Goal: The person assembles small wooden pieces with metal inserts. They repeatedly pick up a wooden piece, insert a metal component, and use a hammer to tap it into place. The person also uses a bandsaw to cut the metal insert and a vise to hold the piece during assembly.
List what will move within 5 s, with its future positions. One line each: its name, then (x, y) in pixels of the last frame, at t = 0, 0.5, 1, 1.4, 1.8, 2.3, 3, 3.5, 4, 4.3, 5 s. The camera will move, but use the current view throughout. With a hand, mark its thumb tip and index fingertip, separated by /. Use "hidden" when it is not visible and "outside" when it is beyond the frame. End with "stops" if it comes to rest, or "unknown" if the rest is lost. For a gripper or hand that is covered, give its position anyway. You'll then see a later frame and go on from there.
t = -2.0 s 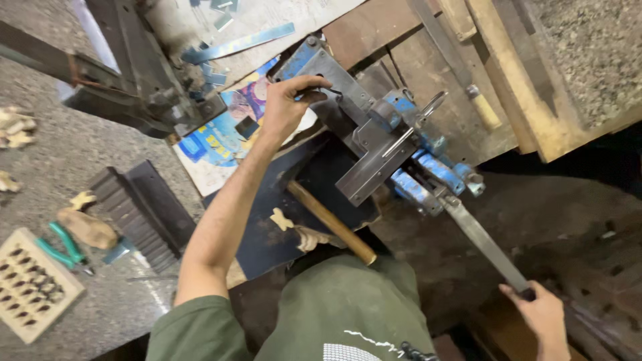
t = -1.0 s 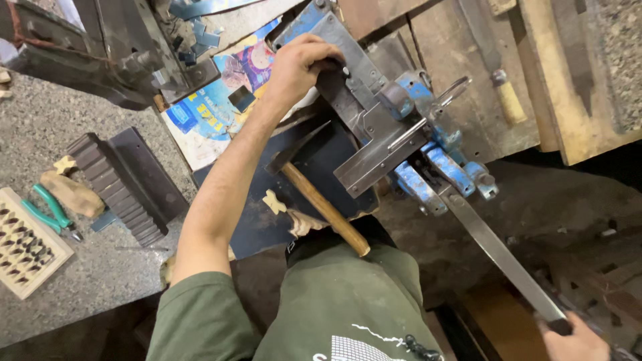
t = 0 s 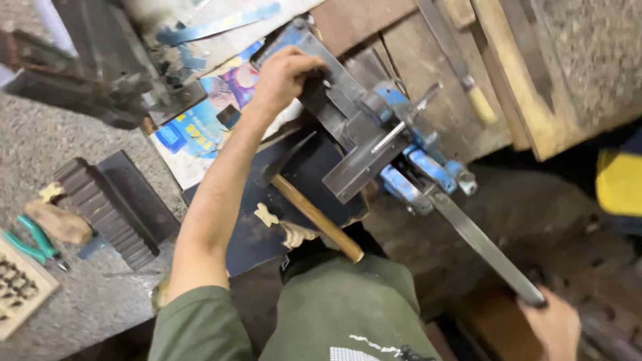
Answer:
small bent dark metal strip: (321, 78) (311, 82) (297, 87) (282, 93) (231, 270) (237, 251) (190, 275) (189, 307) (185, 312) (184, 319) (205, 248)
butterfly-shaped wooden piece: (266, 215) (266, 215) (266, 215) (266, 215) hidden hidden (263, 246) (202, 316) (197, 328) (196, 332) (253, 237)
long steel lever of the blue bending machine: (485, 247) (501, 244) (510, 247) (484, 219) (477, 294) stops
left hand: (303, 70)/(323, 59) (300, 71)/(319, 61) (322, 61)/(338, 57) (288, 118)/(283, 89) (239, 287)/(217, 275) (232, 260)/(239, 241) (180, 281)/(184, 266) (182, 315)/(185, 296) (182, 325)/(184, 306) (181, 331)/(181, 313) (203, 252)/(202, 244)
right hand: (509, 281)/(523, 275) (538, 307)/(557, 294) (532, 286)/(560, 274) (489, 255)/(517, 238) (247, 272)/(230, 259) (237, 251)/(227, 244) (255, 236)/(259, 222) (210, 313)/(200, 293) (207, 327)/(194, 312) (206, 333)/(193, 320) (251, 232)/(251, 218)

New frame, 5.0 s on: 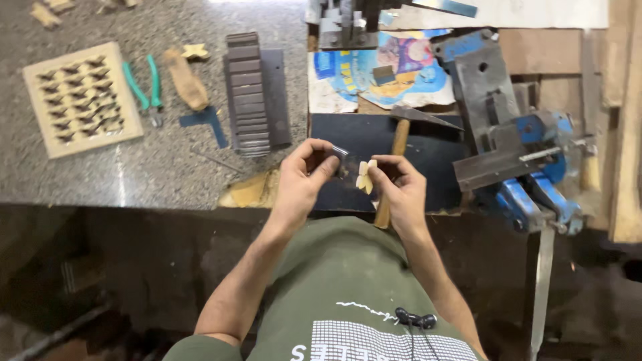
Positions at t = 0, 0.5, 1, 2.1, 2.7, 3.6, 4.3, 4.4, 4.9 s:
small bent dark metal strip: (340, 158) (317, 194) (247, 157) (255, 142) (257, 142) (256, 143) (258, 142) stops
butterfly-shaped wooden piece: (366, 175) (334, 173) stops
wooden-handled hammer: (397, 150) (397, 150) (397, 150) (283, 211) (280, 233) (284, 210) (267, 210) (272, 208) (277, 234)
left hand: (339, 161)/(336, 154) (309, 187)/(315, 182) (240, 158)/(237, 142) (250, 145)/(249, 139) stops
right hand: (372, 169)/(373, 159) (326, 194)/(320, 181) (342, 166)/(356, 151) (274, 268)/(297, 250) (273, 263)/(279, 252) (274, 264)/(293, 250) (270, 260)/(273, 242) (269, 260)/(279, 241) (268, 260)/(277, 250)

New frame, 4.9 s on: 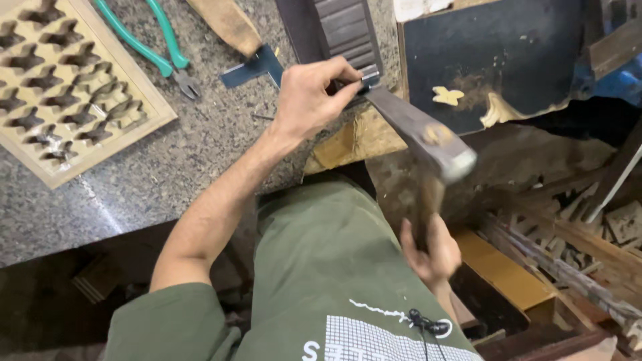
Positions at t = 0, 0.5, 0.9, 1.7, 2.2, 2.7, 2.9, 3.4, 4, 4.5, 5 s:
small bent dark metal strip: (367, 80) (364, 88) (390, 140) (467, 144) (496, 134) (537, 145) (543, 155) (553, 166) (561, 178) (575, 186) (570, 161)
butterfly-shaped wooden piece: (447, 95) (447, 95) (447, 95) (447, 95) (504, 91) (553, 153) (555, 161) (563, 175) (568, 189) (569, 195) (558, 166)
wooden-handled hammer: (430, 191) (430, 167) (509, 104) (549, 75) stops
left hand: (354, 87)/(352, 77) (351, 88)/(349, 79) (364, 146)/(366, 133) (460, 144)/(458, 117) (489, 139)/(483, 115) (524, 152)/(528, 125) (528, 157)/(538, 133) (531, 164)/(549, 150) (529, 172)/(559, 163) (542, 174)/(575, 172) (553, 167)/(566, 138)
right hand: (403, 216)/(427, 206) (411, 212)/(434, 194) (507, 144)/(533, 117) (483, 141)/(494, 87) (513, 105)/(524, 74) (585, 164)/(600, 124) (584, 174)/(610, 135) (591, 187)/(627, 154) (608, 200)/(639, 169) (613, 200)/outside (597, 182)/(641, 131)

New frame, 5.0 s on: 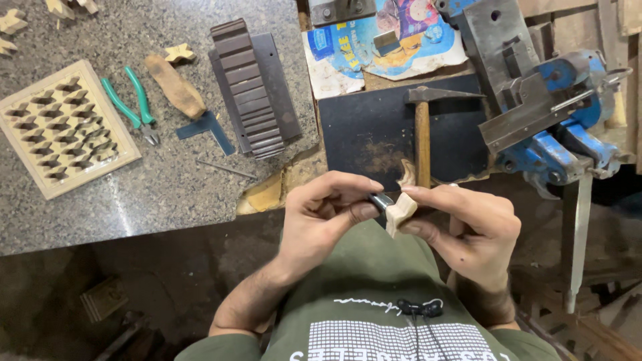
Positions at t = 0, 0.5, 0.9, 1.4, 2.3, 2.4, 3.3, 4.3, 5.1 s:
small bent dark metal strip: (381, 206) (376, 205) (380, 207) (376, 185) outside outside outside (343, 64) (347, 161)
butterfly-shaped wooden piece: (399, 214) (392, 214) (395, 216) (391, 193) (364, 155) (364, 155) (364, 155) (349, 145) (387, 167)
wooden-handled hammer: (422, 143) (422, 143) (422, 143) (422, 143) (422, 139) (421, 133) outside (476, 215) (476, 215)
left hand: (371, 210)/(373, 185) (362, 202)/(369, 188) (370, 209)/(372, 189) (371, 189)/(365, 163) outside outside outside (323, 59)/(333, 67) (330, 164)/(340, 153)
right hand: (402, 225)/(414, 181) (400, 222)/(404, 189) (403, 226)/(406, 189) (402, 206)/(407, 175) (411, 142)/(409, 126) (407, 143)/(414, 118) outside (350, 156)/(352, 134) (393, 189)/(403, 137)

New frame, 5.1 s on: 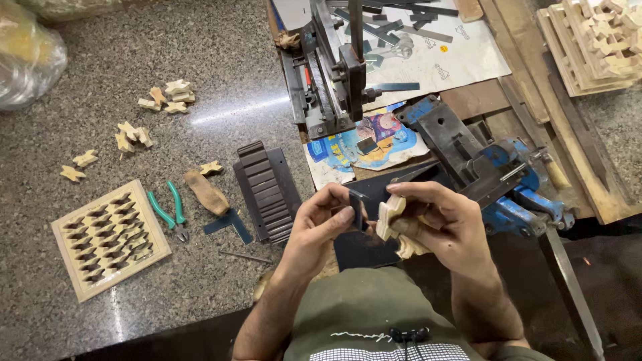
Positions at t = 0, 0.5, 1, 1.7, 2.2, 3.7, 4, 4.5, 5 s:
small bent dark metal strip: (359, 209) (373, 220) (379, 229) (380, 236) (379, 236) (371, 220) (376, 234) (374, 227) (375, 226)
butterfly-shaped wooden piece: (390, 216) (391, 232) (397, 244) (397, 249) (394, 251) (386, 231) (390, 248) stops
left hand: (348, 211)/(354, 204) (365, 225)/(364, 217) (374, 235)/(376, 224) (374, 239)/(375, 229) (369, 237)/(374, 220) (370, 220)/(369, 224) (376, 235)/(376, 229) (388, 252)/(373, 218) (393, 245)/(376, 210)
right hand: (394, 225)/(393, 187) (396, 243)/(401, 209) (403, 253)/(413, 217) (400, 259)/(413, 230) (398, 254)/(410, 233) (391, 234)/(395, 209) (394, 257)/(401, 231) (393, 250)/(406, 224) (390, 248)/(401, 226)

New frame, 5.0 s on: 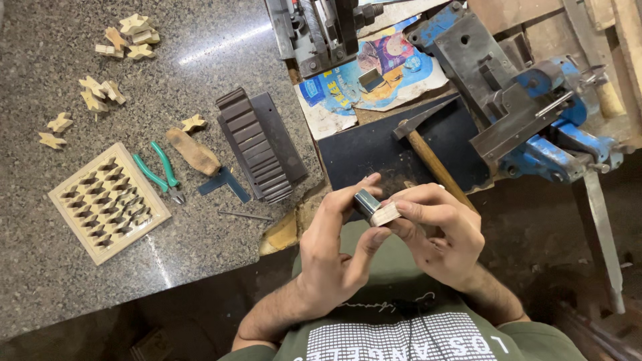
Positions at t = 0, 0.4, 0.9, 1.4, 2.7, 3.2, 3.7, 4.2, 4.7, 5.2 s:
small bent dark metal strip: (366, 204) (372, 214) (382, 240) (372, 243) (373, 219) (373, 222) (363, 209) (371, 221) (365, 209) (340, 192)
butterfly-shaped wooden piece: (384, 215) (388, 230) (400, 263) (395, 253) (396, 229) (400, 230) (385, 207) (390, 236) (385, 223) (378, 176)
left hand: (388, 225)/(367, 184) (388, 236)/(370, 189) (374, 258)/(382, 216) (367, 238)/(369, 236) (363, 222)/(367, 209) (369, 223)/(368, 213) (361, 207)/(364, 202) (364, 226)/(374, 213) (356, 218)/(364, 209) (327, 193)/(337, 178)
right hand: (385, 224)/(398, 202) (389, 240)/(404, 216) (403, 247)/(413, 240) (401, 249)/(400, 226) (401, 240)/(406, 196) (406, 236)/(412, 194) (388, 215)/(391, 172) (392, 253)/(406, 207) (390, 239)/(401, 195) (376, 177)/(380, 156)

